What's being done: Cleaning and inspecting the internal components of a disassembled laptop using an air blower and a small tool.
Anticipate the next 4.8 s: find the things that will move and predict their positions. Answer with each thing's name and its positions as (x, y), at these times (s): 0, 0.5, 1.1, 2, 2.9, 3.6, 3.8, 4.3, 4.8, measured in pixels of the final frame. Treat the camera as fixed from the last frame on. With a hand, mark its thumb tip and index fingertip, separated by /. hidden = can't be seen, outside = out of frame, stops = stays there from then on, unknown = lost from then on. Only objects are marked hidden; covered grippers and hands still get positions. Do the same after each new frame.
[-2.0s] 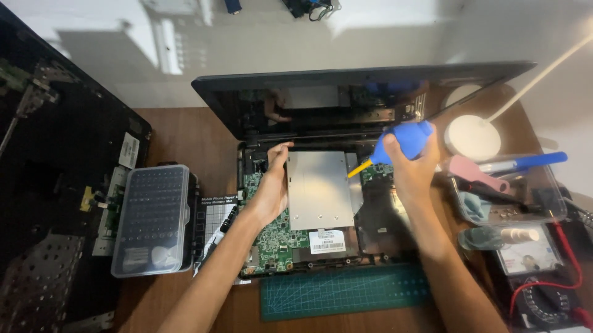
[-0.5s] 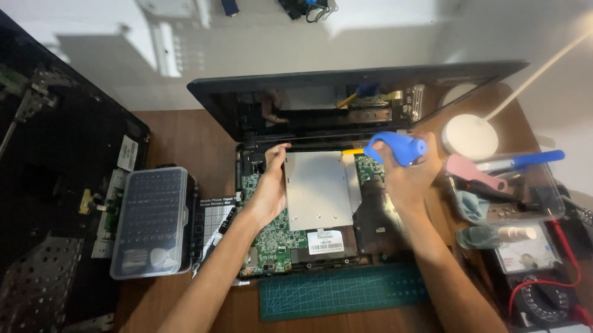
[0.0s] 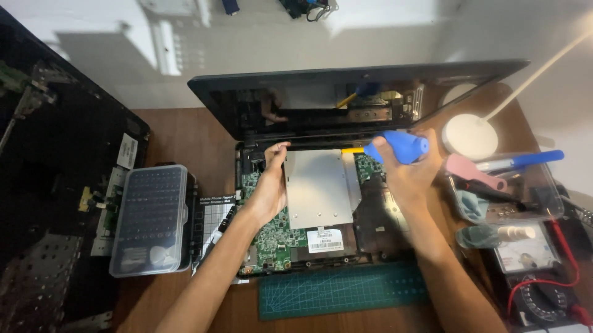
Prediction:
blue air blower with yellow nozzle: (396, 148) (399, 147) (399, 152) (401, 164) (409, 152) (396, 137) (397, 138) (395, 140) (393, 145)
left hand: (280, 147)/(287, 147) (280, 149)/(287, 148) (290, 151)/(288, 147) (304, 165)/(300, 156) (320, 185)/(307, 160) stops
right hand: (376, 141)/(404, 142) (380, 135)/(402, 144) (389, 133)/(405, 136) (402, 142)/(414, 143) (421, 124)/(430, 135) (394, 135)/(414, 115) (390, 133)/(416, 125) (391, 133)/(417, 128) (388, 136)/(417, 130)

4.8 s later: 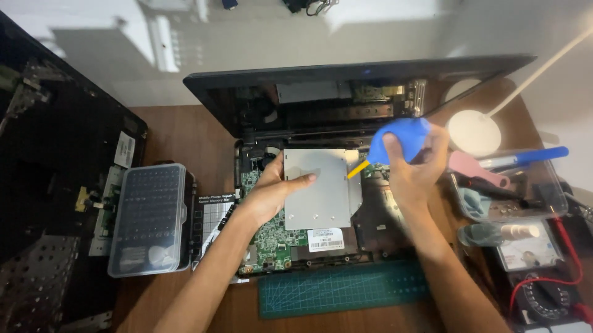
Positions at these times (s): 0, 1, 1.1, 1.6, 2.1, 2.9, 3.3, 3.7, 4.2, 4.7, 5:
blue air blower with yellow nozzle: (395, 143) (350, 155) (355, 160) (384, 143) (391, 152) (408, 155) (406, 152) (408, 152) (395, 146) (374, 146) (375, 150)
left hand: (318, 182)/(308, 157) (283, 143)/(308, 151) (283, 145)/(307, 153) (287, 145)/(307, 153) (292, 149)/(305, 155) (296, 148)/(301, 157) stops
right hand: (390, 134)/(420, 128) (350, 166)/(367, 132) (351, 162)/(367, 141) (395, 134)/(386, 119) (379, 133)/(396, 127) (413, 132)/(417, 133) (406, 135)/(414, 134) (408, 130)/(414, 129) (391, 121)/(399, 128) (382, 129)/(382, 128) (382, 133)/(389, 137)

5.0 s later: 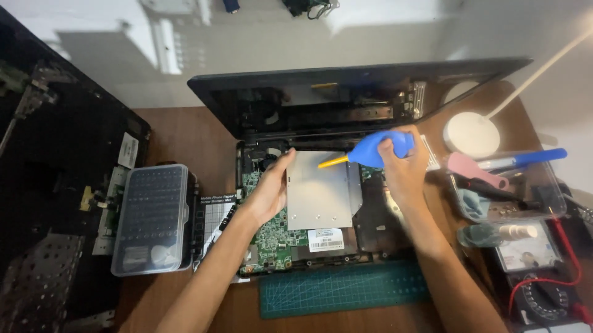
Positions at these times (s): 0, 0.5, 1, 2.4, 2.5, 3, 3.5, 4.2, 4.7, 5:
blue air blower with yellow nozzle: (375, 151) (372, 150) (366, 149) (383, 165) (384, 157) (387, 157) (395, 159) (399, 175) stops
left hand: (299, 147)/(301, 159) (300, 149)/(301, 160) (299, 151)/(301, 163) (301, 148)/(301, 160) (300, 148)/(300, 160) (299, 148)/(301, 158) (299, 150)/(297, 159) (296, 149)/(288, 156) stops
right hand: (381, 134)/(389, 138) (382, 134)/(382, 133) (376, 142)/(377, 130) (389, 131)/(398, 149) (391, 127)/(398, 147) (401, 131)/(398, 143) (403, 140)/(403, 135) (414, 145)/(414, 155) (428, 141)/(424, 153) (425, 140)/(419, 150)

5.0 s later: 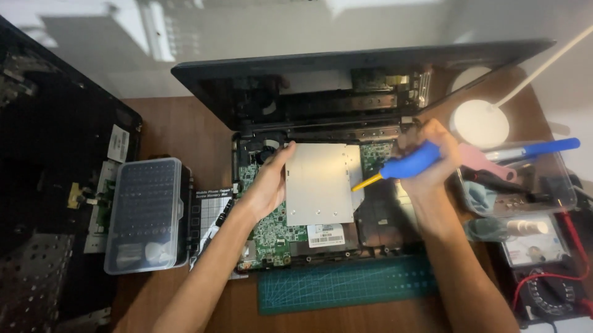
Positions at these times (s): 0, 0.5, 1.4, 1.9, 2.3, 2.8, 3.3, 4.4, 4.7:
blue air blower with yellow nozzle: (406, 165) (398, 164) (405, 168) (409, 153) (404, 150) (404, 154) (410, 144) (407, 142) (404, 139)
left hand: (296, 140)/(289, 146) (297, 144)/(301, 148) (302, 138)/(292, 145) (301, 140)/(289, 147) (294, 147)/(284, 153) (298, 142)/(287, 147) (294, 146)/(285, 151) (299, 141)/(295, 147) (299, 143)/(292, 150)
right hand: (431, 131)/(425, 142) (417, 132)/(407, 145) (429, 135)/(425, 146) (447, 132)/(427, 132) (431, 122)/(422, 128) (403, 128)/(409, 133) (426, 115)/(428, 123) (415, 111)/(426, 127) (408, 112)/(421, 120)

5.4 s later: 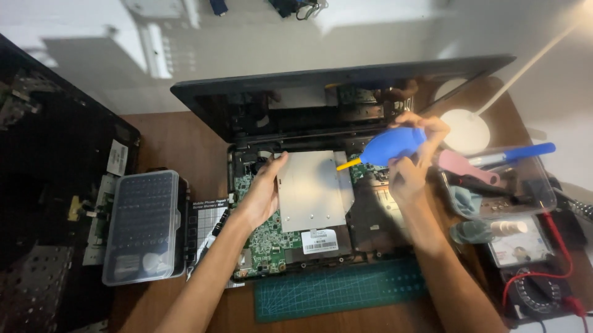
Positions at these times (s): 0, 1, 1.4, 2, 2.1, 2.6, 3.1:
blue air blower with yellow nozzle: (389, 148) (376, 145) (386, 145) (380, 146) (375, 147) stops
right hand: (391, 156)/(425, 127) (369, 144)/(397, 126) (375, 140)/(415, 124) (358, 148)/(403, 127) (358, 150)/(400, 127) (357, 148)/(396, 127) (374, 130)/(377, 125)

